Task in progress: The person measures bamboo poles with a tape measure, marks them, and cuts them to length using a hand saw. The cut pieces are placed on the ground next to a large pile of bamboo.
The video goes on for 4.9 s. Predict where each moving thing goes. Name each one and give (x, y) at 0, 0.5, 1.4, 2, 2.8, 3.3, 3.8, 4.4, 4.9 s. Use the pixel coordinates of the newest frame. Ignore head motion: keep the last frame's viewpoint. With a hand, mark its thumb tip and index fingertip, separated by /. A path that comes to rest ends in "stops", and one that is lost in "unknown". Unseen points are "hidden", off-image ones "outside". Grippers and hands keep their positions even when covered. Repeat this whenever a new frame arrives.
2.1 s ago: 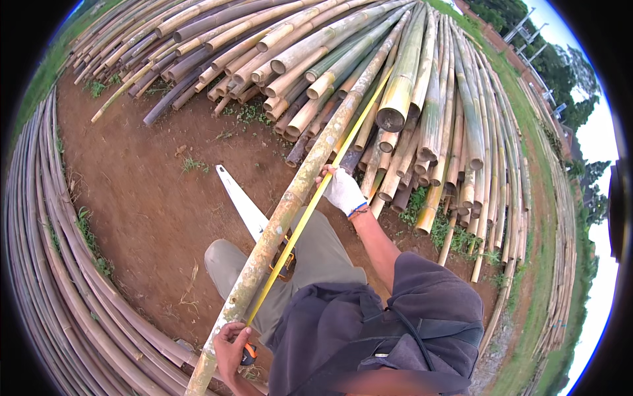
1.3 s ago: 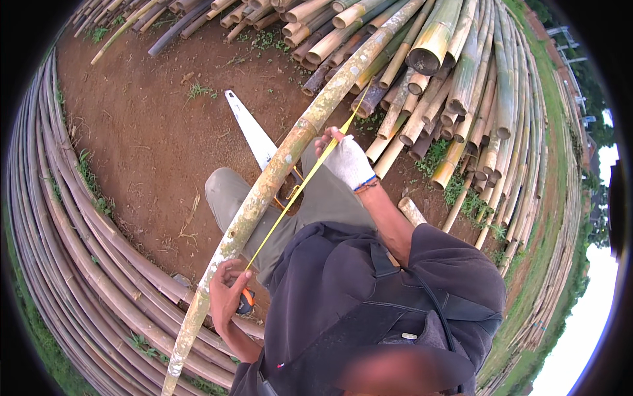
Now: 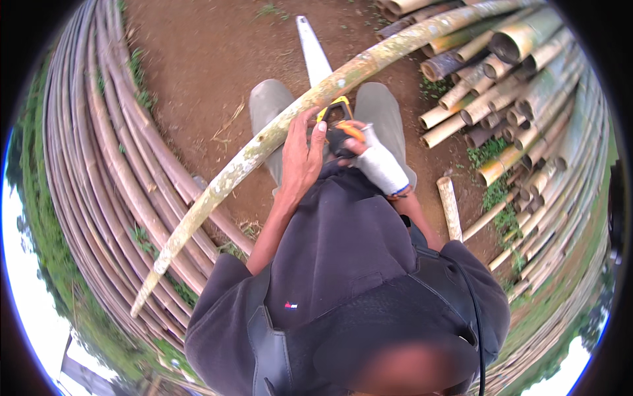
orange and black tape measure: (343, 139) hidden hidden (408, 140) stops
hand saw with yellow and black handle: (318, 67) (318, 67) (318, 67) (318, 67) (328, 83) (407, 128) (462, 242) (313, 248) (303, 245)
long mottled bamboo pole: (321, 94) (311, 101) (286, 117) (297, 113) (328, 98) (333, 94) (321, 92) (292, 109) (307, 104)
left hand: (324, 125)/(315, 110) (255, 166)/(239, 152) (256, 165)/(240, 153) (252, 169)/(235, 157) (260, 171)/(245, 154) (260, 169)/(245, 157) (255, 162)/(240, 150) (265, 146)/(248, 131) (287, 131)/(272, 109)
right hand: (348, 141)/(346, 123) (409, 129)/(411, 128) (453, 116)/(452, 115) (376, 96)/(374, 104) (371, 118)/(374, 116) (456, 149)/(460, 138) (510, 270)/(525, 250) (366, 226)/(381, 194) (341, 220)/(343, 200)

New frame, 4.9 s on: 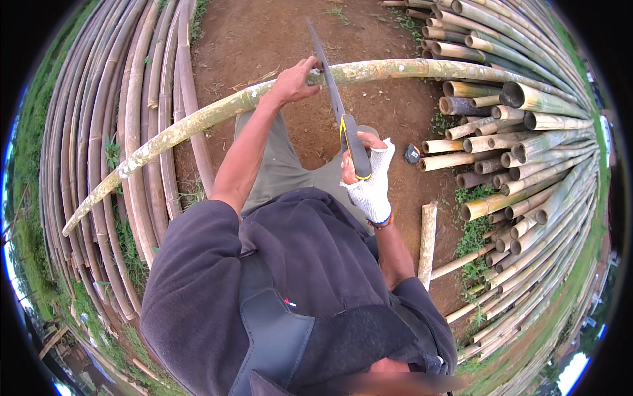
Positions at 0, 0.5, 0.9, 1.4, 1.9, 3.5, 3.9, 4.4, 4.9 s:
hand saw with yellow and black handle: (339, 111) (357, 126) (338, 96) (317, 106) (353, 110) (280, 155) (296, 100) (304, 121) (251, 127)
long mottled bamboo pole: (348, 73) (347, 72) (346, 72) (342, 71) (348, 71) (282, 84) (318, 73) (340, 71) (346, 71)
left hand: (320, 86)/(318, 64) (317, 89)/(317, 67) (318, 90)/(317, 67) (306, 91)/(300, 75) (309, 92)/(303, 73) (321, 92)/(314, 77) (313, 90)/(306, 72) (307, 91)/(301, 73) (312, 91)/(308, 72)
right hand: (349, 162)/(364, 133) (346, 186)/(360, 157) (346, 145)/(354, 119) (355, 187)/(366, 159) (358, 225)/(368, 200) (363, 146)/(371, 126) (345, 138)/(355, 114) (355, 179)/(364, 155) (360, 216)/(373, 193)

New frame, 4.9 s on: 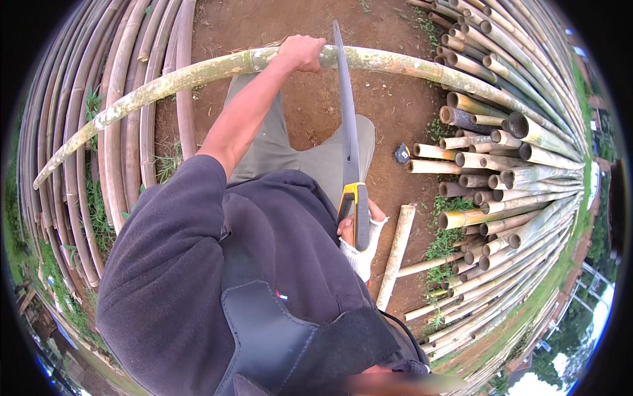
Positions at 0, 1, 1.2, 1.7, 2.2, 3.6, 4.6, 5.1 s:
hand saw with yellow and black handle: (350, 148) (344, 82) (350, 154) (346, 132) (340, 77) (349, 151) (344, 73) (352, 53)
left hand: (317, 70)/(318, 49) (318, 66)/(320, 44) (317, 69)/(317, 48) (317, 70)/(316, 49) (321, 71)/(319, 50) (322, 71)/(318, 52) (330, 71)/(323, 52) (331, 69)/(326, 48)
right hand: (345, 210)/(362, 189) (346, 138)/(362, 115) (348, 209)/(363, 187) (343, 189)/(359, 168) (344, 130)/(358, 110) (347, 211)/(361, 190) (348, 123)/(360, 104) (341, 98)/(356, 79)

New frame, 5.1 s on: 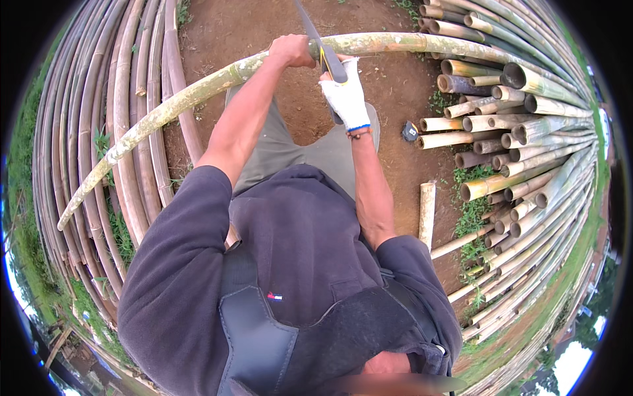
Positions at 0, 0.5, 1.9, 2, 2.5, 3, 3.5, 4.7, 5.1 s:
hand saw with yellow and black handle: (319, 45) (317, 66) (314, 56) (326, 97) (305, 47) (313, 75) (320, 74) (331, 45) (338, 101)
long mottled bamboo pole: (343, 44) (334, 47) (334, 45) (333, 48) (333, 48) (330, 54) (330, 55) (338, 50) (331, 50)
right hand: (323, 89)/(332, 68) (331, 116)/(341, 92) (327, 111)/(335, 85) (340, 164)/(348, 135) (317, 98)/(327, 73) (339, 136)/(344, 108) (341, 144)/(350, 113) (329, 111)/(339, 82) (349, 165)/(359, 132)

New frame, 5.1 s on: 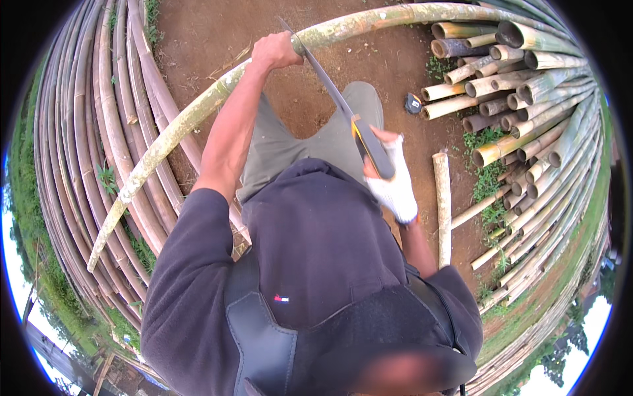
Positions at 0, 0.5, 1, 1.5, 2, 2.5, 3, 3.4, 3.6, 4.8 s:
hand saw with yellow and black handle: (343, 104) (326, 90) (326, 94) stops
long mottled bamboo pole: (326, 33) (332, 37) (334, 34) (372, 27) (434, 33) stops
short mottled bamboo section: hidden hidden hidden hidden (223, 90) (408, 133) (435, 185) (455, 224) (455, 221) (515, 302)
left hand: (303, 64)/(291, 44) (299, 67)/(288, 38) (172, 130)/(155, 136) (189, 122)/(186, 128) (241, 122)/(243, 120) (261, 118)/(271, 109) (367, 110)/(380, 95) (363, 130)/(366, 123) (357, 130)/(360, 125) (411, 132)/(408, 133)
right hand: (362, 159)/(368, 124) (336, 117)/(339, 95) (367, 110)/(373, 106) (252, 121)/(265, 105) (209, 140)/(197, 127) (454, 163)/(438, 135) (452, 226)/(446, 213) (441, 227)/(432, 219) (439, 223)/(429, 215) (436, 274)/(434, 267)

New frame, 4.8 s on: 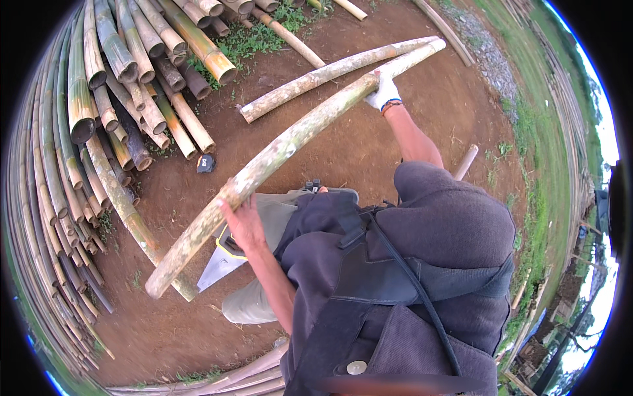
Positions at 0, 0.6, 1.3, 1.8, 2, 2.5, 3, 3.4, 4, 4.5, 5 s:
long mottled bamboo pole: (124, 208) (124, 208) (125, 223) (89, 242) (119, 281) (279, 317) (341, 387) (370, 380) (362, 371) stops
short mottled bamboo section: (280, 149) (287, 119) (479, 241) stops
left hand: (219, 204)/(226, 188) (200, 202)/(203, 195) (190, 270)/(174, 281) (200, 324)/(186, 331) (269, 368)/(248, 374) (347, 363)/(360, 363) (344, 390)/(325, 381) (398, 382)/(380, 377) (383, 355)/(343, 359) (375, 373)/(357, 368) (419, 364)/(405, 361)
right hand: (374, 70)/(367, 73) (317, 86)/(316, 88) (299, 124)/(304, 125) (203, 201)/(202, 193) (149, 230)/(155, 230) (163, 264)/(179, 264) (260, 329)/(273, 327) (271, 352)/(278, 342) (291, 366)/(298, 356) (284, 365)/(290, 354) (310, 378)/(316, 367)

